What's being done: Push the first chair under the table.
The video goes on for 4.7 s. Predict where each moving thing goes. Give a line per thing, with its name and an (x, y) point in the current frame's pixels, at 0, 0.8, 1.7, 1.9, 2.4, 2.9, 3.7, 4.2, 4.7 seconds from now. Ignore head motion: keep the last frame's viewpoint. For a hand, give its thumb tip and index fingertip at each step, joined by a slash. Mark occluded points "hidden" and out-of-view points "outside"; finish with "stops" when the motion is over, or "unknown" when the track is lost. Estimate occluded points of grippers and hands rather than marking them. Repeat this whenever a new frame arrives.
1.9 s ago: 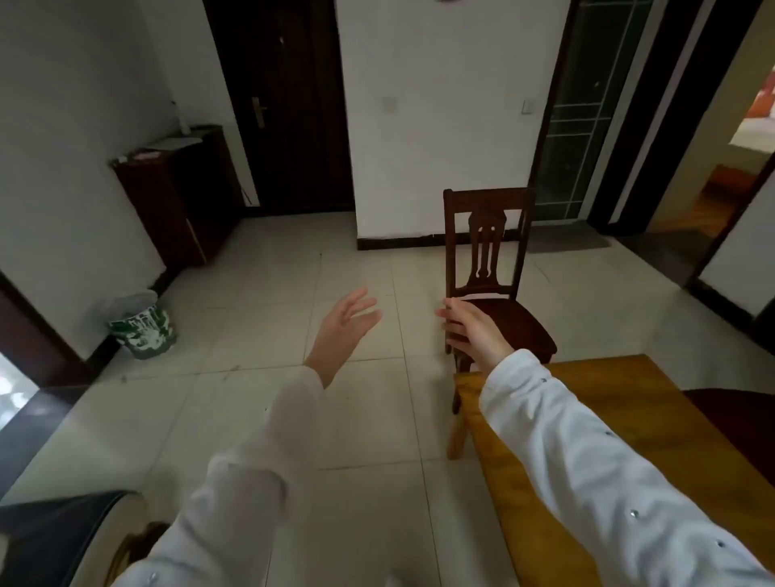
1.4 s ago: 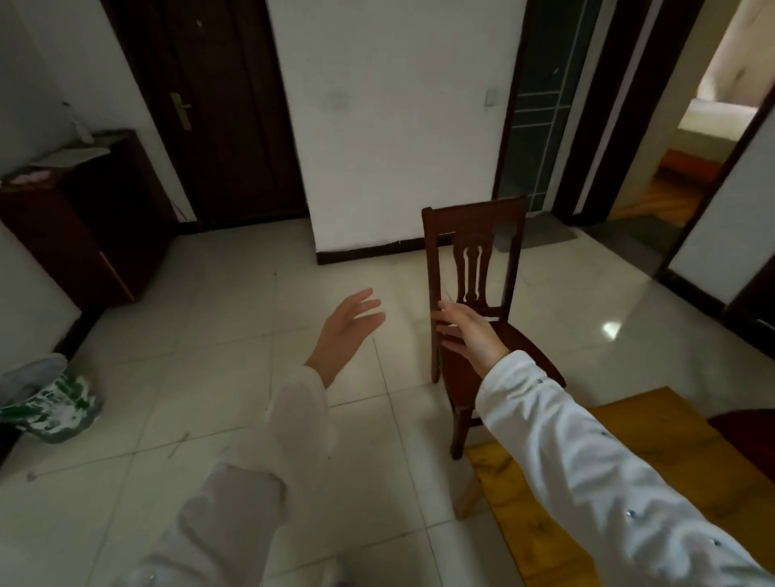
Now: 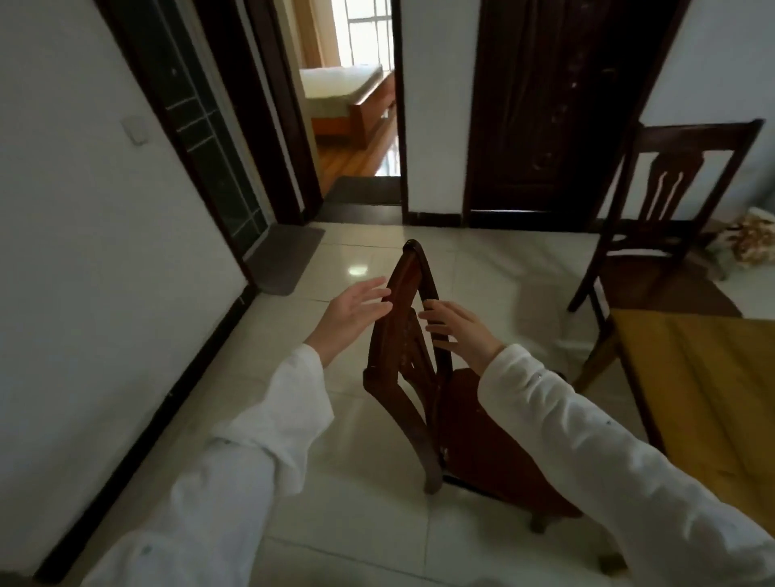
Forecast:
dark wooden chair: (446, 405) (446, 405) (446, 405) (446, 405) (480, 401) (483, 404) (420, 438) (337, 462) (275, 466)
left hand: (393, 304)/(387, 281) (392, 291)/(426, 269) (376, 259)/(409, 265) (370, 265)/(402, 270) (378, 290)/(404, 298) (393, 292)/(407, 304) (300, 335)/(312, 353) (195, 355)/(204, 371) (121, 362)/(125, 380)
right hand: (430, 303)/(422, 305) (430, 282)/(439, 288) (413, 285)/(423, 297) (401, 285)/(408, 297) (379, 326)/(402, 335) (386, 341)/(392, 347) (290, 404)/(293, 405) (166, 423)/(180, 430) (81, 429)/(90, 435)

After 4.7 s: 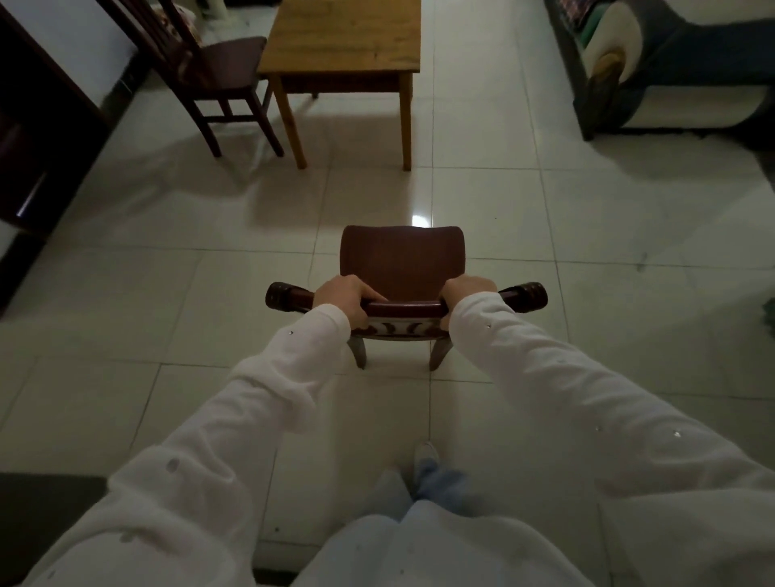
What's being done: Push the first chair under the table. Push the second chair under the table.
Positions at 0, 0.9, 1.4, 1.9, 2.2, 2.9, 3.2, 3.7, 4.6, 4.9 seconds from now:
dark wooden chair: (402, 288) (405, 374) (408, 400) (410, 409) (408, 407) (414, 416) stops
left hand: (364, 322)/(387, 300) (358, 488)/(387, 458) (351, 537)/(384, 504) (357, 558)/(386, 522) outside/(389, 510) (611, 417)/(568, 356) (733, 378)/(658, 322) (686, 204)/(636, 174) outside outside
right hand: (448, 320)/(449, 312) (452, 495)/(453, 482) (452, 551)/(451, 539) (454, 575)/(451, 560) outside/(450, 534) (702, 432)/(683, 390) outside/(756, 329) (735, 178)/(711, 159) outside outside

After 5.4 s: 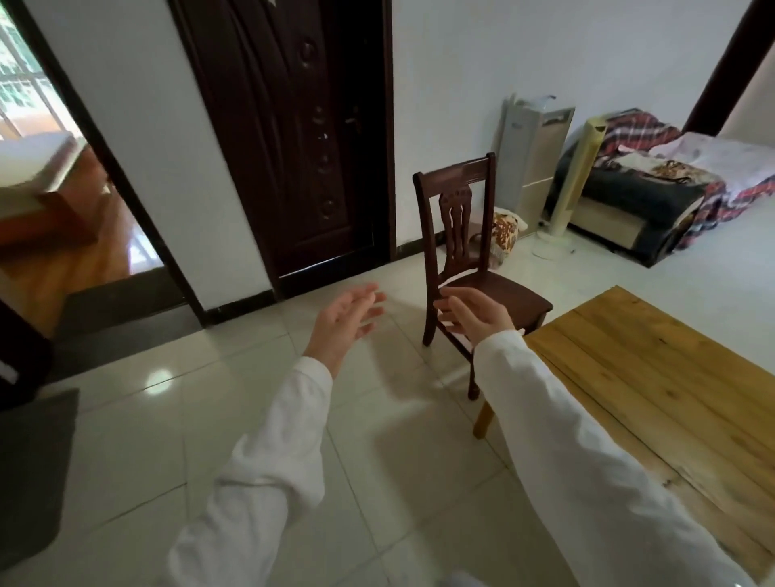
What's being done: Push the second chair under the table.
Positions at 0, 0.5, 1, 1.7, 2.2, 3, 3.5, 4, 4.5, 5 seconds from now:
dark wooden chair: (470, 276) (470, 276) (470, 276) (470, 276) (470, 276) (470, 276) (480, 278) (469, 280) (448, 280) (423, 290)
left hand: (372, 294)/(382, 285) (405, 176)/(411, 172) (417, 136)/(423, 136) (457, 129)/(464, 131) (466, 136)/(470, 139) (455, 170)/(469, 177) (456, 171)/(463, 175) (435, 173)/(442, 177) (400, 181)/(406, 184) (356, 198)/(366, 203)
right hand: (452, 300)/(442, 296) (448, 185)/(444, 183) (442, 155)/(441, 156) (451, 146)/(451, 146) (455, 150)/(456, 153) (441, 174)/(453, 181) (443, 183)/(445, 189) (424, 190)/(429, 196) (391, 196)/(399, 202) (353, 219)/(363, 222)

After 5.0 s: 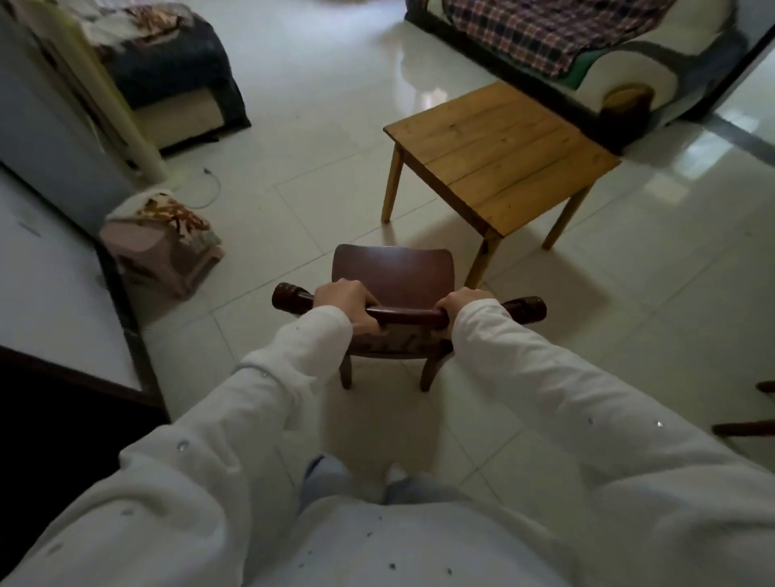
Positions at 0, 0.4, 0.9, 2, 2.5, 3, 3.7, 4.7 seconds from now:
dark wooden chair: (395, 300) (419, 336) (474, 387) (715, 510) outside outside outside outside
left hand: (384, 329)/(386, 313) (473, 401)/(463, 379) (647, 492)/(616, 464) outside outside outside outside outside
right hand: (445, 334)/(435, 321) (532, 381)/(514, 374) (675, 439)/(653, 434) outside outside outside outside outside

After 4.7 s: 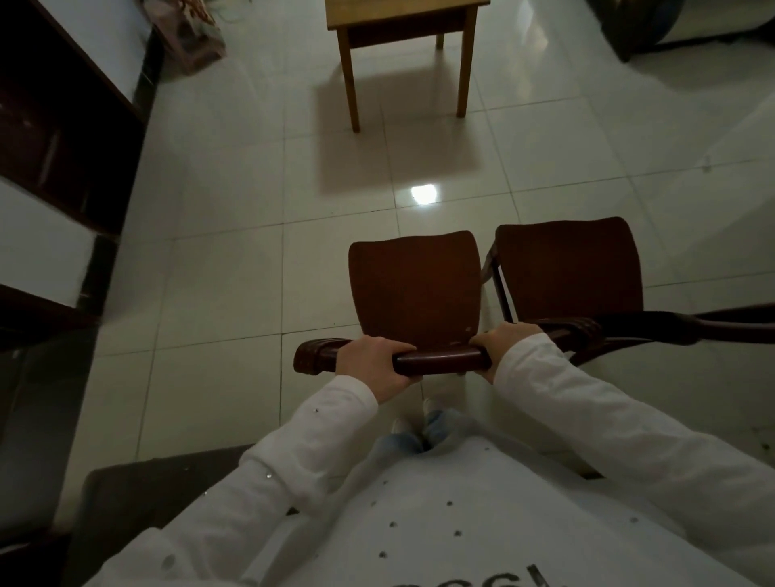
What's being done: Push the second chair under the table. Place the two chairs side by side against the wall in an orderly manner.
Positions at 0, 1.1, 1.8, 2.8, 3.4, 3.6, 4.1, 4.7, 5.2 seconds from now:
left hand: (422, 367)/(415, 338) (263, 252)/(277, 239) (263, 151)/(281, 146) (336, 30)/(330, 22) outside/(415, 6) outside outside (443, 134)/(458, 160) (459, 317)/(497, 343)
right hand: (473, 361)/(470, 353) (345, 250)/(344, 245) (304, 198)/(306, 192) (286, 102)/(290, 98) (354, 35)/(354, 32) (374, 14)/(372, 10) outside (409, 133)/(404, 158) (408, 317)/(385, 346)

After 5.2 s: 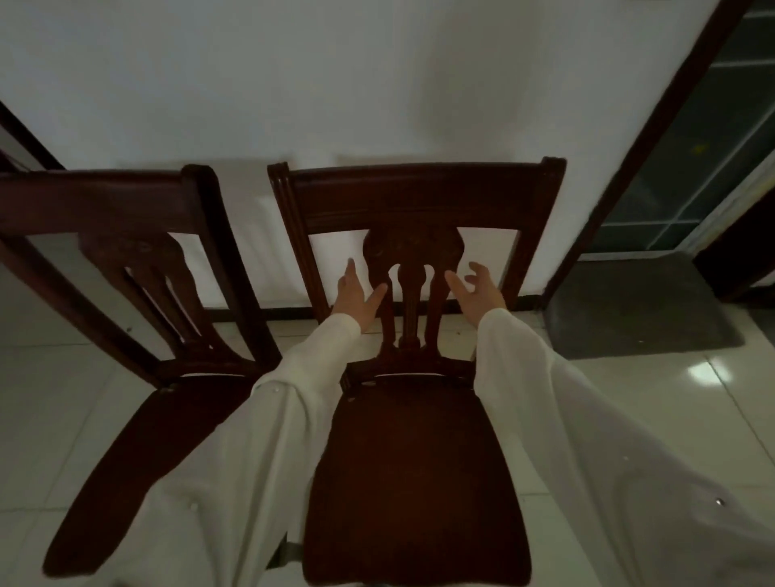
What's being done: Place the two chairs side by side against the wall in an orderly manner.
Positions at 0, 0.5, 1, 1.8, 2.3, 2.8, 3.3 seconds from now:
dark wooden chair: (194, 393) (194, 393) (194, 393) (194, 393) (194, 393) (194, 393) (209, 373)
dark wooden chair: (409, 381) (406, 370) (403, 367) (407, 381) stops
left hand: (385, 282)/(350, 259) (373, 253)/(368, 247) (370, 247)/(367, 246) (280, 366)/(279, 339) (46, 458)/(64, 423) (96, 317)/(93, 300) (138, 294)/(141, 291)
right hand: (447, 270)/(470, 262) (452, 249)/(456, 260) (445, 243)/(450, 254) (337, 343)/(350, 337) (135, 470)/(156, 442) (127, 315)/(171, 295) (174, 296)/(198, 289)

